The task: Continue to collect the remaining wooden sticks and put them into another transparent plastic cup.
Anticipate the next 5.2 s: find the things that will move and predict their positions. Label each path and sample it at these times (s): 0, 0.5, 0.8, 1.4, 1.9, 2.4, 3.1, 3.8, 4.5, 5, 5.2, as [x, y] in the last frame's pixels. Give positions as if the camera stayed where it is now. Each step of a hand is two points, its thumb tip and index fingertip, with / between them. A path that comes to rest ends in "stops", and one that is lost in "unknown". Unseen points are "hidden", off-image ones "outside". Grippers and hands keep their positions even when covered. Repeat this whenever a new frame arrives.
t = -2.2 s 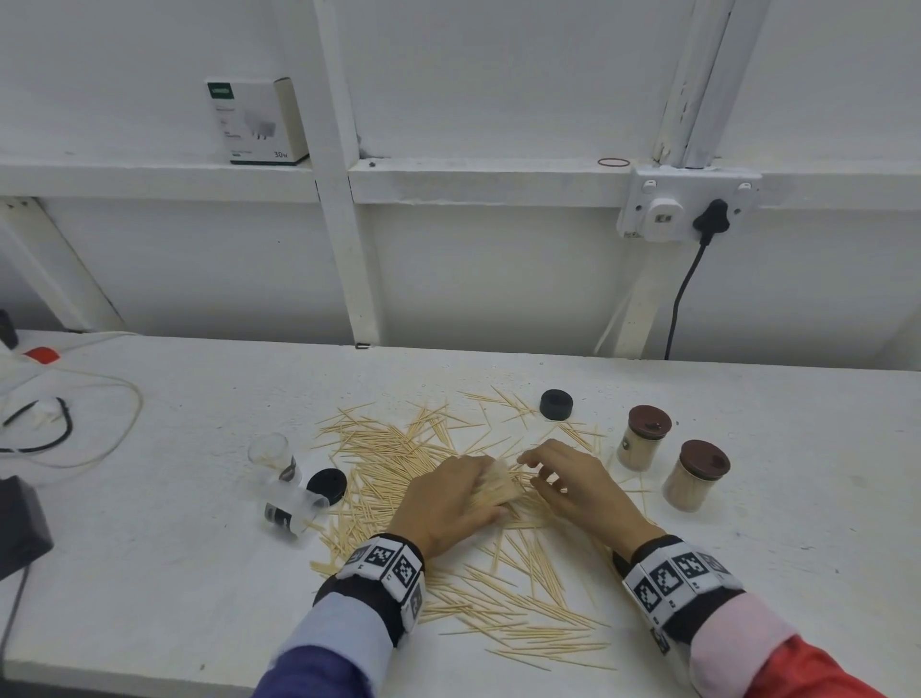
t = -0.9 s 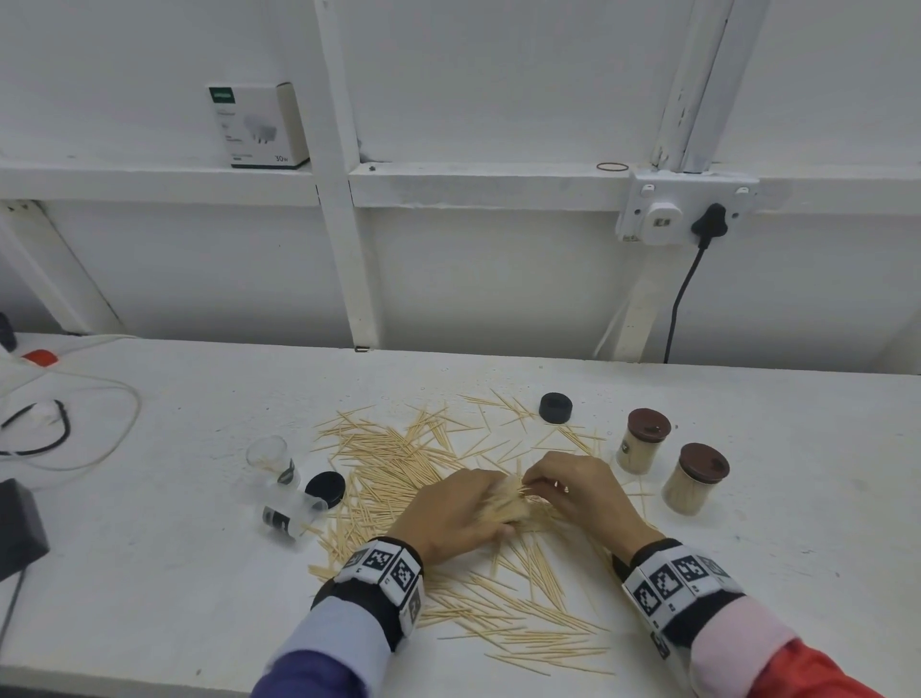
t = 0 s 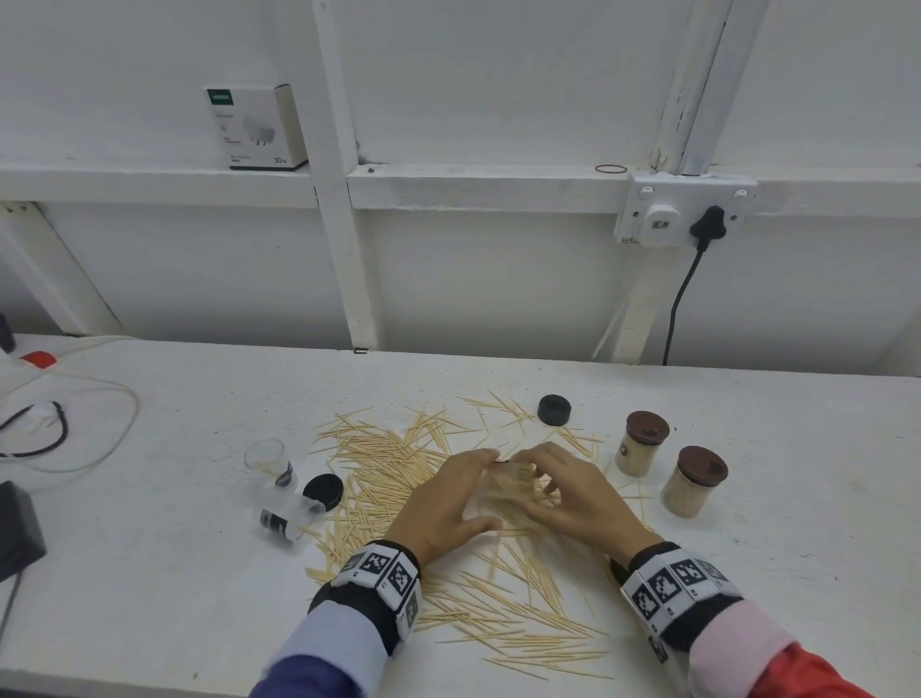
clear plastic cup filled with wooden sticks: [507, 484] [499, 491] [506, 475] [497, 485] [497, 498] [481, 478] [479, 476] [476, 476] stops
small bunch of wooden sticks: hidden hidden hidden hidden hidden [526, 504] [519, 507] [518, 506] [524, 499] [528, 465] [520, 464]
left hand: [504, 518]/[498, 447] [489, 505]/[492, 456] [494, 506]/[486, 434] [495, 512]/[492, 447] [506, 515]/[502, 469] [481, 488]/[476, 449] [481, 486]/[472, 445] [479, 487]/[470, 446] [474, 487]/[468, 445] [474, 487]/[466, 450] [467, 484]/[463, 446]
right hand: [521, 504]/[509, 463] [517, 514]/[506, 461] [535, 500]/[516, 457] [518, 512]/[504, 465] [513, 502]/[508, 475] [538, 518]/[548, 481] [519, 528]/[531, 504] [550, 510]/[549, 513] [545, 488]/[539, 490] [554, 480]/[539, 473] [552, 483]/[533, 471]

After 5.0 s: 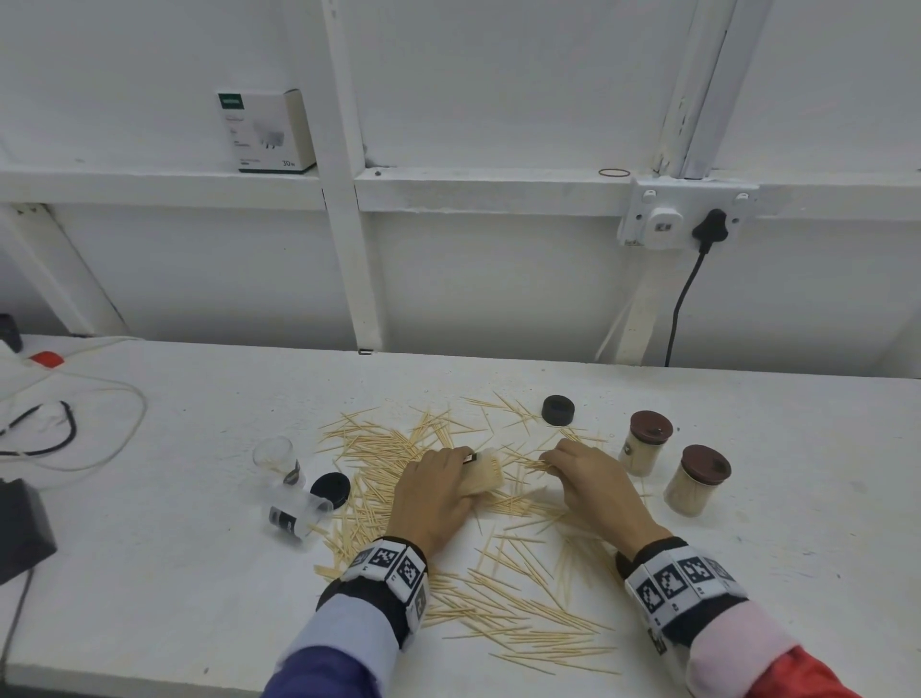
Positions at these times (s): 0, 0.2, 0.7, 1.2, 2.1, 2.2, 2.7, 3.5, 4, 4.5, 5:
clear plastic cup filled with wooden sticks: [478, 475] [477, 472] [485, 482] [490, 487] [491, 489] [496, 493] [495, 493] [500, 497] [501, 495] [494, 483] [500, 494]
small bunch of wooden sticks: [532, 463] [525, 463] [519, 470] [511, 475] [512, 476] [514, 477] [513, 480] [518, 485] hidden hidden hidden
left hand: [480, 485]/[472, 448] [473, 482]/[469, 445] [479, 490]/[483, 448] [490, 502]/[488, 455] [499, 508]/[488, 456] [506, 515]/[493, 463] [507, 515]/[492, 463] [511, 521]/[497, 467] [511, 519]/[499, 469] [503, 503]/[486, 450] [509, 516]/[497, 470]
right hand: [559, 479]/[544, 471] [557, 481]/[538, 470] [555, 482]/[535, 475] [535, 490]/[515, 471] [537, 493]/[508, 465] [535, 493]/[512, 470] [540, 485]/[507, 463] [532, 477]/[530, 474] [547, 476]/[522, 457] [541, 473]/[524, 457] [541, 478]/[518, 477]

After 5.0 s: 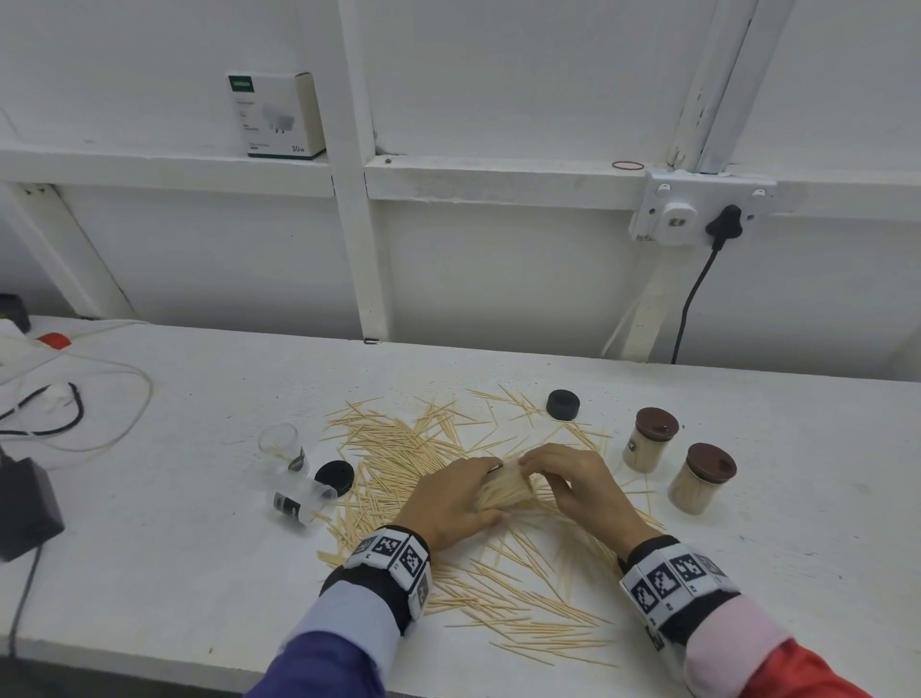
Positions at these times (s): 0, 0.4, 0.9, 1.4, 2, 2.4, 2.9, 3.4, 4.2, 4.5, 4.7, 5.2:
clear plastic cup filled with wooden sticks: [504, 486] [500, 482] [501, 477] [498, 483] [483, 466] [477, 459] [478, 462] [479, 464] [483, 471] [498, 484] stops
small bunch of wooden sticks: hidden hidden hidden hidden hidden [509, 497] [513, 497] [517, 494] [518, 463] [515, 463] [514, 467] [516, 473]
left hand: [512, 509]/[500, 463] [503, 501]/[498, 448] [493, 493]/[493, 433] [498, 499]/[499, 454] [489, 479]/[479, 439] [482, 470]/[469, 438] [481, 475]/[469, 442] [481, 476]/[470, 444] [484, 481]/[478, 445] [500, 501]/[500, 462] [503, 509]/[505, 470] [503, 513]/[503, 471]
right hand: [545, 472]/[523, 470] [541, 462]/[524, 446] [520, 495]/[511, 457] [514, 509]/[512, 462] [530, 463]/[526, 444] [517, 519]/[517, 469] [526, 503]/[522, 485] [533, 490]/[536, 493] [533, 462]/[532, 466] [529, 467]/[525, 466] [533, 489]/[515, 463] [533, 476]/[519, 458]

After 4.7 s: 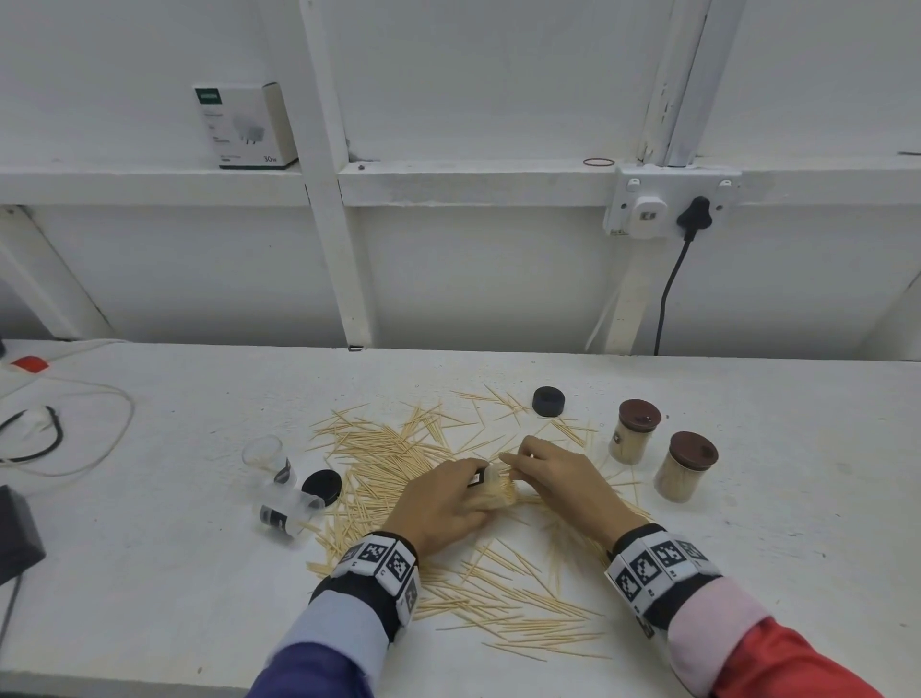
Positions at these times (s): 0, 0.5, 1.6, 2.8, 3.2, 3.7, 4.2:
clear plastic cup filled with wooden sticks: [489, 488] [488, 488] [494, 494] [473, 461] [465, 456] [466, 459] [458, 456]
left hand: [492, 508]/[492, 469] [491, 512]/[490, 471] [505, 521]/[499, 478] [490, 475]/[469, 434] [476, 468]/[457, 433] [475, 471]/[457, 436] [457, 470]/[448, 432]
right hand: [521, 487]/[501, 462] [520, 474]/[505, 457] [520, 466]/[507, 457] [503, 473]/[491, 422] [495, 520]/[484, 481] [505, 499]/[504, 497] [510, 492]/[512, 491]

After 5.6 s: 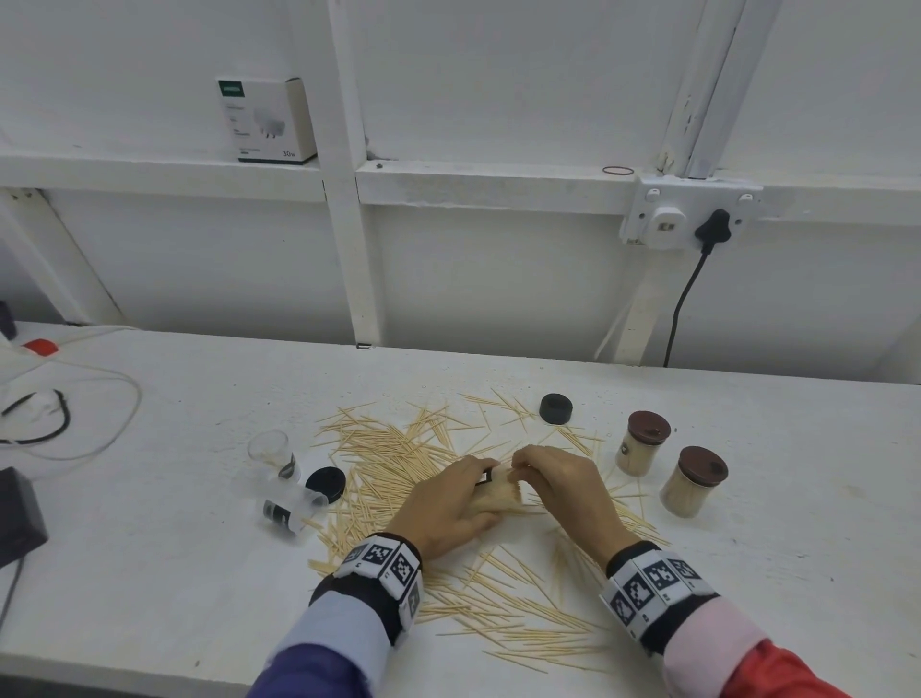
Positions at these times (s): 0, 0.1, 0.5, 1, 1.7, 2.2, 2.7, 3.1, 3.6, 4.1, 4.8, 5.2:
clear plastic cup filled with wooden sticks: [494, 489] [494, 489] [496, 490] [497, 493] [471, 457] [475, 463] [476, 468] [478, 469] [476, 474] [490, 493] [493, 495] [495, 498]
small bunch of wooden sticks: hidden hidden hidden hidden hidden [530, 510] [537, 513] [536, 501] [526, 466] [508, 476] [511, 475] [515, 479]
left hand: [504, 511]/[499, 458] [508, 509]/[498, 455] [512, 511]/[500, 456] [512, 517]/[499, 466] [494, 475]/[463, 430] [493, 487]/[466, 443] [493, 492]/[468, 450] [494, 495]/[470, 450] [476, 492]/[477, 456] [492, 516]/[497, 464] [499, 518]/[503, 468] [501, 521]/[509, 473]
right hand: [518, 471]/[519, 466] [520, 474]/[519, 472] [525, 470]/[515, 470] [528, 462]/[509, 448] [557, 493]/[564, 457] [544, 524]/[540, 482] [561, 509]/[558, 504] [561, 495]/[565, 503] [540, 474]/[552, 487] [522, 489]/[521, 482] [517, 484]/[506, 456] [520, 482]/[516, 475]

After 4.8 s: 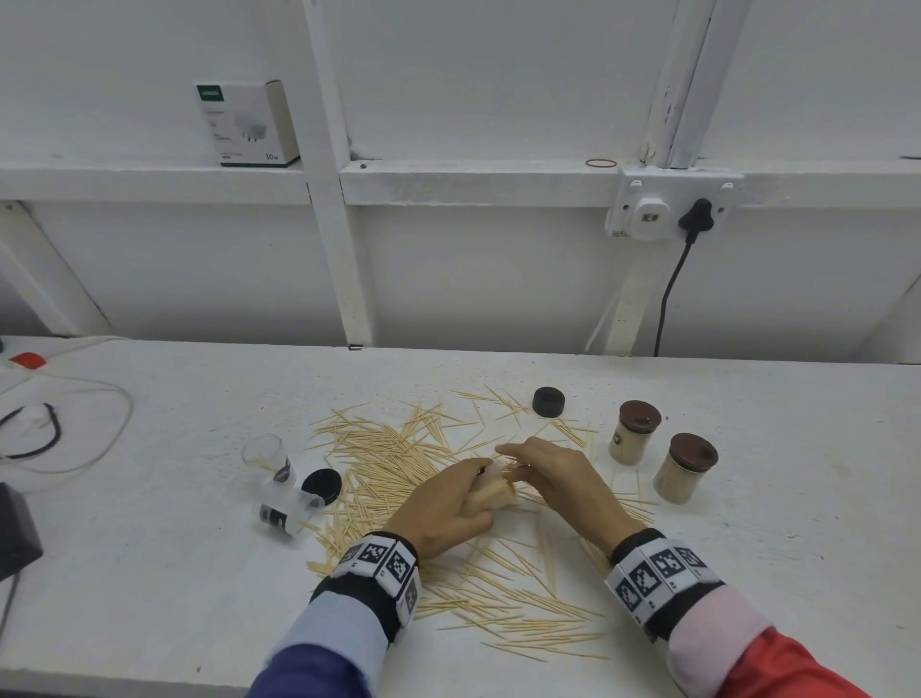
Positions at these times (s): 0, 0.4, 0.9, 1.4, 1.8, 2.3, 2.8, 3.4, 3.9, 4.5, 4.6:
left hand: [495, 512]/[497, 463] [497, 515]/[503, 467] [497, 513]/[500, 465] [498, 521]/[503, 472] [498, 516]/[504, 470] [499, 520]/[506, 473] [499, 520]/[505, 473] [500, 507]/[493, 455] [502, 492]/[484, 448] [502, 496]/[489, 445] [499, 500]/[492, 443]
right hand: [511, 478]/[500, 451] [514, 476]/[510, 469] [522, 478]/[492, 448] [516, 478]/[515, 479] [523, 487]/[501, 478] [522, 476]/[516, 471] [533, 485]/[493, 448] [515, 466]/[508, 439] [537, 478]/[501, 425] [496, 489]/[490, 440] [499, 495]/[492, 454]

